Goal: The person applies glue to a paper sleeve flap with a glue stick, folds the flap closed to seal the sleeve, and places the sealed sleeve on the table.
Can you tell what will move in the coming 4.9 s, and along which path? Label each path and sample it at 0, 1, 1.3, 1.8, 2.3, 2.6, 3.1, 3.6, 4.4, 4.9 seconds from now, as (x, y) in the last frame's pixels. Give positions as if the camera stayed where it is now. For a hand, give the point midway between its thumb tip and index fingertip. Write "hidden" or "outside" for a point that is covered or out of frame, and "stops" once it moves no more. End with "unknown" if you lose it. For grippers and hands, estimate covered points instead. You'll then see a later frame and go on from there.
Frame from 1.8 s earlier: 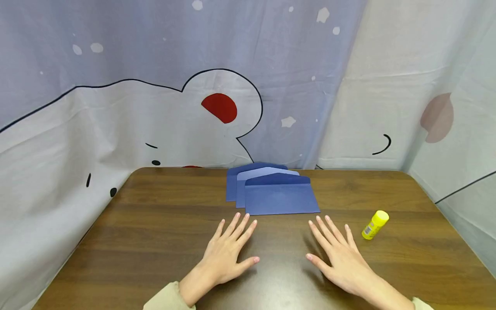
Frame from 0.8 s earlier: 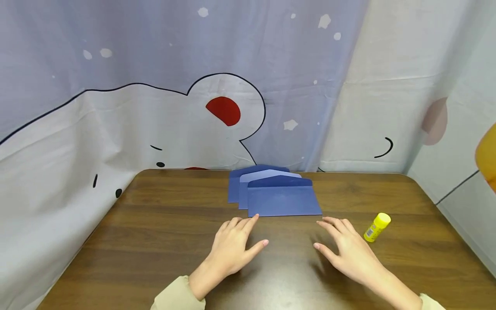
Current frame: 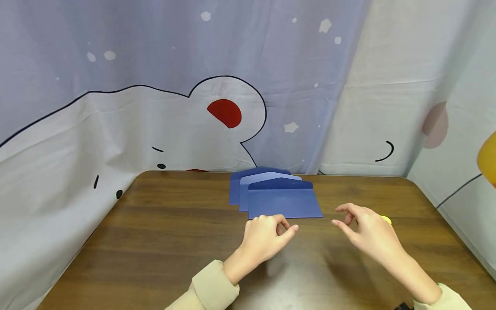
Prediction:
yellow glue stick: (375, 234) (375, 234) (375, 235) (350, 231) (330, 231) (321, 232) (310, 238) (292, 232) (292, 222) (296, 227)
yellow glue stick cap: (387, 220) (387, 220) (384, 222) (364, 220) (347, 220) (338, 221) (329, 230) (334, 219) (343, 215) (350, 221)
left hand: (292, 227) (321, 224) (320, 225) (325, 228) (327, 233) (323, 234) (311, 240) (293, 233) (293, 223) (296, 229)
right hand: (332, 216) (370, 214) (370, 218) (351, 216) (334, 217) (327, 219) (321, 228) (325, 218) (333, 213) (342, 220)

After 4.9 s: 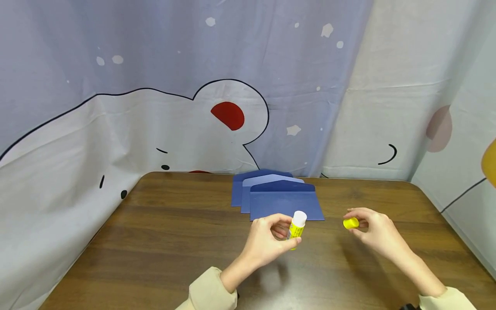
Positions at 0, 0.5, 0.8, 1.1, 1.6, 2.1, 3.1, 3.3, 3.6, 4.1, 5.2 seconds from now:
yellow glue stick: (297, 228) (296, 232) (298, 233) (299, 230) (300, 219) (304, 223) (306, 223) (306, 225) (303, 230) (303, 223) (310, 217)
yellow glue stick cap: (351, 223) (355, 236) (356, 238) (356, 236) (356, 236) (356, 236) (356, 236) (356, 236) (356, 236) (356, 236) hidden
left hand: (297, 230) (297, 228) (300, 230) (300, 225) (299, 215) (301, 218) (303, 219) (303, 223) (303, 226) (302, 220) (303, 217)
right hand: (344, 223) (349, 236) (350, 239) (337, 227) (310, 233) (315, 232) (320, 231) (318, 233) (320, 240) (318, 233) (319, 221)

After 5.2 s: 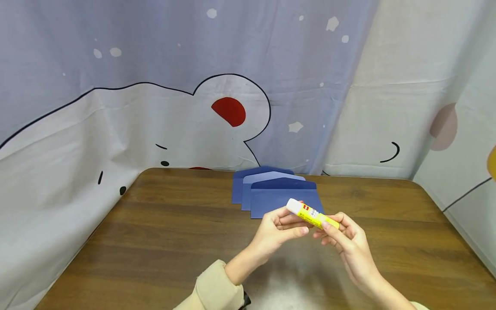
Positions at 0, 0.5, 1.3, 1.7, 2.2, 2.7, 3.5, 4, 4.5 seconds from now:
yellow glue stick: (312, 216) (320, 222) (328, 229) (326, 229) (326, 231) (328, 230) (328, 235) (335, 240) (333, 243)
blue paper envelope with dark flap: (286, 199) (286, 199) (286, 199) (286, 199) (289, 201) (288, 199) (287, 216) (292, 244) (294, 265)
left hand: (305, 216) (280, 202) (259, 179) (258, 183) (256, 187) (255, 183) (252, 193) (254, 217) (256, 236)
right hand: (322, 221) (330, 222) (335, 223) (333, 223) (332, 225) (334, 224) (335, 228) (340, 231) (339, 235)

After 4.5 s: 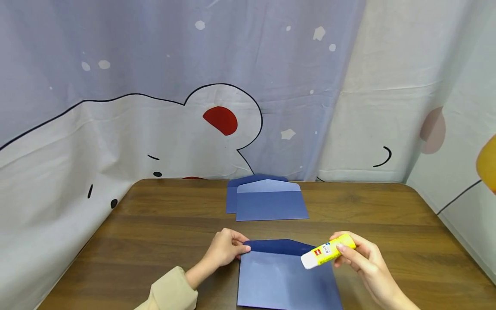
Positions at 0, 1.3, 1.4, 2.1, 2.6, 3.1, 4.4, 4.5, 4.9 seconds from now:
yellow glue stick: (328, 251) (317, 242) (316, 242) (293, 249) (279, 251) (260, 257) (272, 257) (263, 255) (267, 257)
left hand: (250, 245) outside stops
right hand: (333, 242) (321, 235) (319, 235) (292, 242) (274, 247) (256, 253) (264, 251) (257, 251) (260, 253)

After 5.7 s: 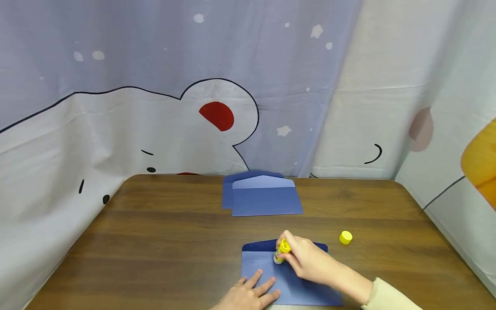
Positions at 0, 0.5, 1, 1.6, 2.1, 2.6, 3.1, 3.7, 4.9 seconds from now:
yellow glue stick: (281, 252) (324, 253) (321, 252) (292, 251) (261, 252) (245, 252) (279, 253) (319, 252) (288, 250)
right hand: (277, 248) (319, 248) (316, 247) (287, 247) (257, 249) (241, 249) (273, 249) (314, 247) (283, 246)

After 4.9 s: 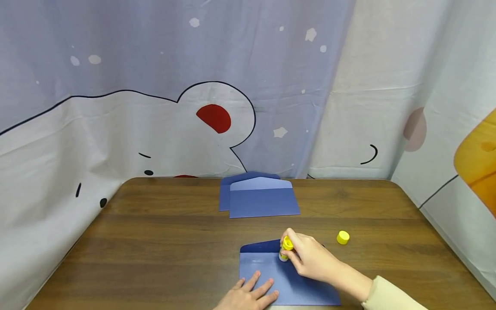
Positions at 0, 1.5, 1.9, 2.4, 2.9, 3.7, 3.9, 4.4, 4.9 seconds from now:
yellow glue stick: (285, 251) (258, 253) (289, 253) (280, 257) (291, 260) (295, 260) (286, 262) (288, 261) (296, 249)
left hand: (275, 306) (274, 306) (274, 306) (274, 306) (274, 307) (273, 305) (273, 304) (273, 303) (269, 296)
right hand: (280, 246) (254, 251) (283, 250) (275, 254) (284, 256) (288, 258) (282, 259) (282, 259) (294, 243)

